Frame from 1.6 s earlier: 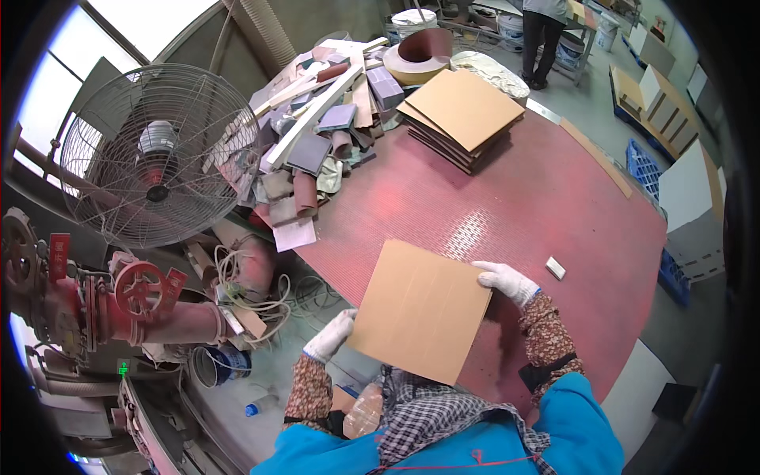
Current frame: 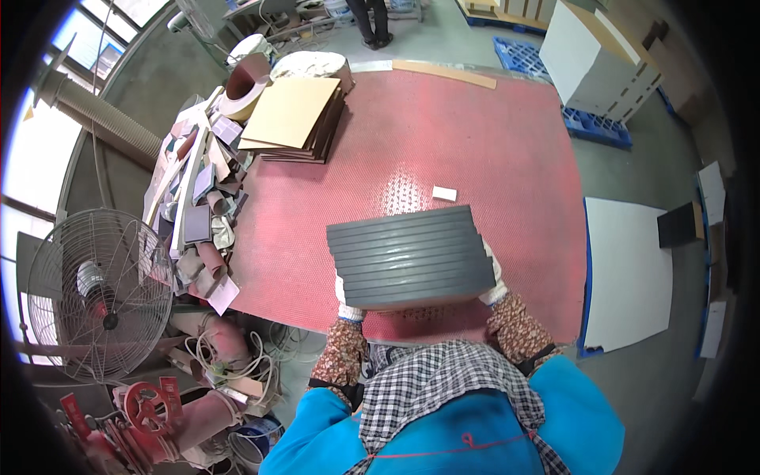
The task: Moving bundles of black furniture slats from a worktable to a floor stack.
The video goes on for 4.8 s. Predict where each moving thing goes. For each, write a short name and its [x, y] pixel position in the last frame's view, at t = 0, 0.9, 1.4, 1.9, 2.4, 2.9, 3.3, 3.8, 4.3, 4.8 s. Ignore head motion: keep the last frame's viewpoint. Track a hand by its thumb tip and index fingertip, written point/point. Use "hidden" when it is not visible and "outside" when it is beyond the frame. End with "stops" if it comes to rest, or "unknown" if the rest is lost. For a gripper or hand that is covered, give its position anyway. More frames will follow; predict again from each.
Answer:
bundle of tan boards with black edges: [411, 259] [409, 285] [411, 296] [410, 298] [386, 299] [553, 336] [596, 385] [638, 392] [660, 407] [685, 389]
left hand: [360, 273]/[355, 259] [361, 305]/[358, 290] [351, 303]/[355, 291] [346, 299]/[357, 289] [351, 319]/[369, 319] [513, 299]/[524, 310] [609, 337]/[602, 349] [649, 356]/[646, 350] [670, 388]/[668, 376] [684, 373]/[687, 363]
right hand: [462, 257]/[464, 235] [464, 271]/[461, 247] [470, 271]/[471, 248] [464, 276]/[460, 256] [476, 270]/[461, 255] [582, 361]/[578, 348] [602, 413]/[603, 401] [638, 417]/[638, 407] [656, 430]/[658, 419] unknown

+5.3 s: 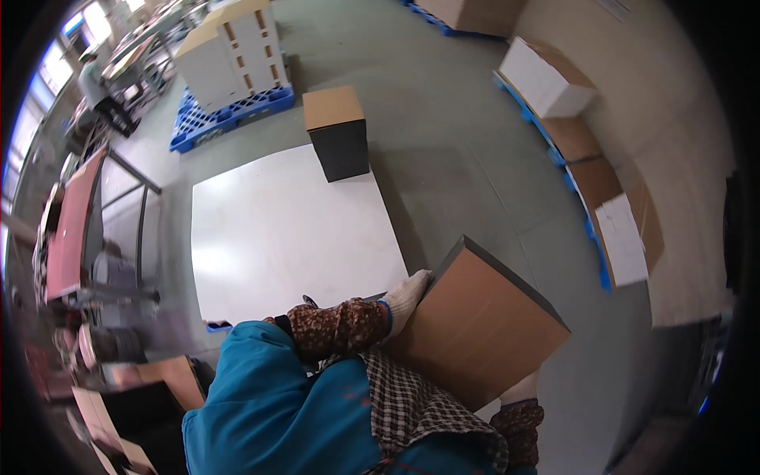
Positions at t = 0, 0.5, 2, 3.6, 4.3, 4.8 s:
bundle of tan boards with black edges: [475, 324] [498, 241] [356, 148] [352, 151] [344, 145] [345, 130]
left hand: [428, 303]/[430, 282] [438, 236]/[446, 247] [302, 129]/[313, 145] [306, 145]/[301, 154] [287, 142]/[297, 156] [291, 125]/[301, 146]
right hand: [537, 347]/[518, 332] [542, 217]/[519, 224] [387, 148]/[381, 156] [382, 145]/[382, 160] [380, 136]/[373, 149] [388, 109]/[386, 123]

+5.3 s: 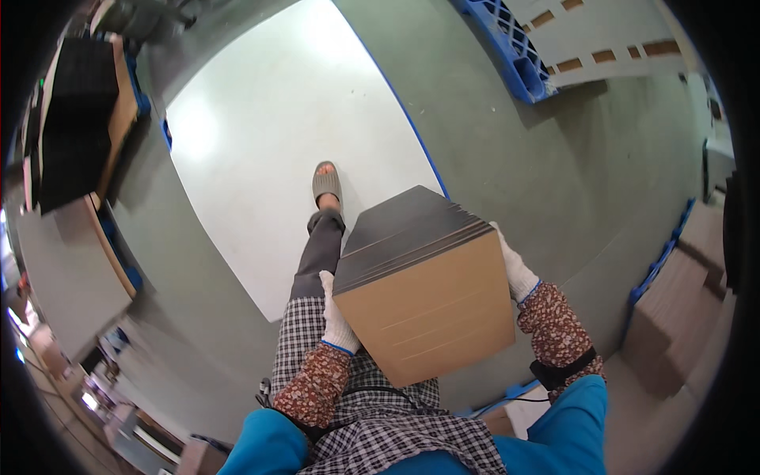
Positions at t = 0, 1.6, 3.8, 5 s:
bundle of tan boards with black edges: [425, 303] [439, 309] [438, 309] [450, 307]
left hand: [321, 273]/[363, 266] [430, 238]/[420, 233] [326, 244]/[366, 250] [356, 254]/[374, 256]
right hand: [491, 222]/[467, 234] [524, 320]/[501, 303] [512, 220]/[479, 234] [503, 203]/[466, 220]

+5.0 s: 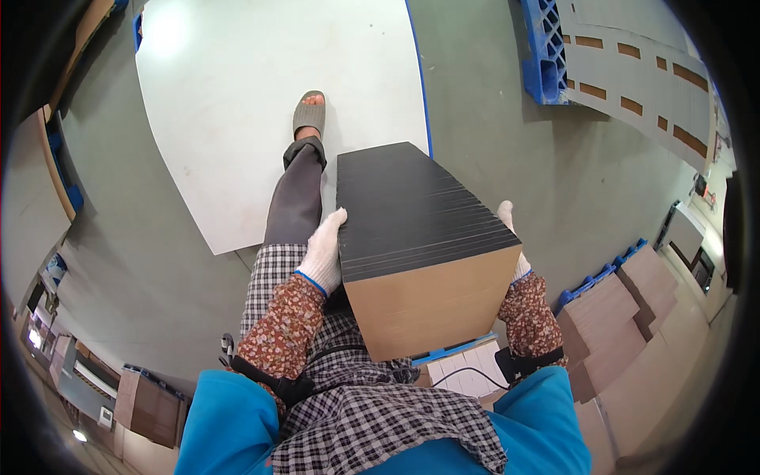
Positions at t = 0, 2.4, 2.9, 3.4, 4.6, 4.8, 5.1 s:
bundle of tan boards with black edges: [430, 289] [355, 247] [306, 199] [336, 241] [366, 267] [371, 268] [377, 271]
left hand: [342, 212]/[357, 215] [350, 175]/[327, 180] [270, 112]/[264, 124] [267, 212]/[256, 180] [275, 185]/[286, 185] [265, 188]/[288, 192] [271, 189]/[299, 199]
right hand: [504, 203]/[461, 204] [382, 290]/[377, 267] [368, 275]/[376, 262] [462, 268]/[434, 253] [468, 225]/[435, 214] [467, 221]/[442, 219] [466, 220]/[443, 222]

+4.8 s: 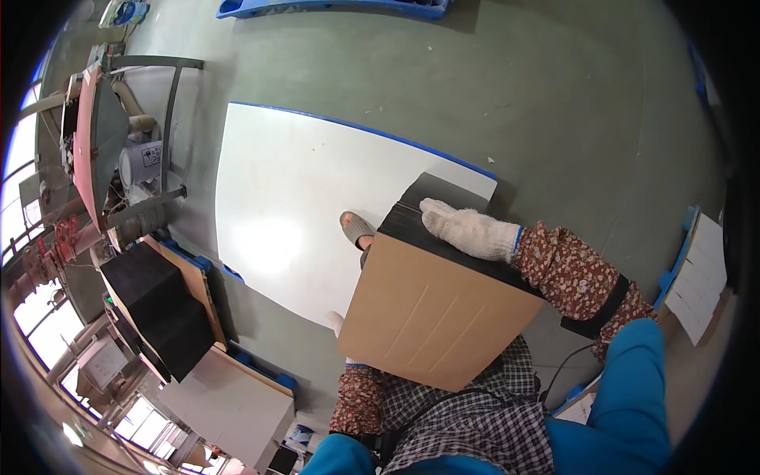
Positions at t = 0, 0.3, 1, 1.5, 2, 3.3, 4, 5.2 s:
bundle of tan boards with black edges: [437, 303] [440, 304] [446, 296] [491, 266] [496, 265] [430, 308] [421, 320] [421, 320]
left hand: [325, 309]/[360, 294] [326, 307]/[369, 293] [407, 300]/[440, 292] [399, 279]/[435, 263] [403, 256]/[433, 243] [395, 280]/[402, 268] [411, 300]/[407, 288] [476, 291]/[473, 278]
right hand: [426, 214]/[435, 223] [428, 213]/[440, 224] [493, 214]/[493, 223] unknown

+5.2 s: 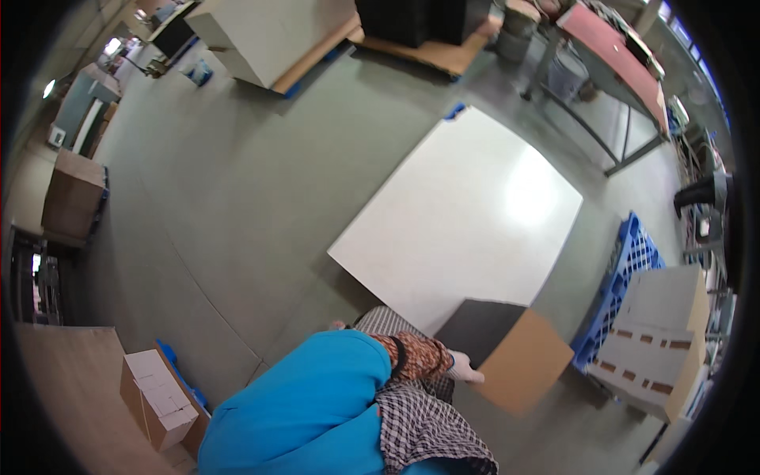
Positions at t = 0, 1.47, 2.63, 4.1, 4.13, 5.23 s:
left hand: [480, 378]/[458, 366] [252, 136]/[252, 140] [405, 38]/[398, 42] outside stops
right hand: [462, 418]/[447, 417] [389, 173]/[395, 190] [472, 120]/[467, 133] [556, 46]/[560, 44] [562, 44]/[567, 40] [576, 52]/[586, 45]

